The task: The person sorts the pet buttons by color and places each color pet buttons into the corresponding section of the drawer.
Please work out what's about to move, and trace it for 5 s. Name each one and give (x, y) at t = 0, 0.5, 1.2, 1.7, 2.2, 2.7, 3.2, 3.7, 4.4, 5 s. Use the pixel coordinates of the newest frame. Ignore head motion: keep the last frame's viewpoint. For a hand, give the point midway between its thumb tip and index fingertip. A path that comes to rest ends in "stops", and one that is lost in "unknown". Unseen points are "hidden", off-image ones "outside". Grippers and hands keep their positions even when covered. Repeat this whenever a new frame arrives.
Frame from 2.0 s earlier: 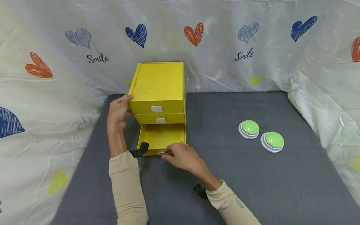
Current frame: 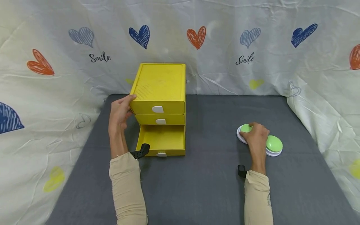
green pet button with white base: (246, 132) (232, 128) (181, 135) (156, 139) (148, 141) (150, 142) (154, 143) stops
left hand: (127, 95) (127, 98) (127, 100) (126, 100) (126, 100) stops
right hand: (232, 128) (218, 124) (169, 133) (144, 138) (139, 141) (140, 142) (167, 134) (219, 127) (257, 139) (257, 141)

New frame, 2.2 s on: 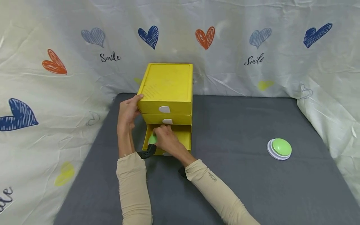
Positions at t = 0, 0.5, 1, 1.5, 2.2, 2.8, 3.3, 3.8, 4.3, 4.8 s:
green pet button with white base: (280, 148) (280, 148) (280, 148) (280, 148) (281, 147) (280, 149) (237, 135) (189, 135) (179, 137) (180, 141)
right hand: (146, 140) (146, 141) (174, 134) (226, 128) (265, 141) (265, 143) (224, 130) (176, 133) (166, 136) (168, 141)

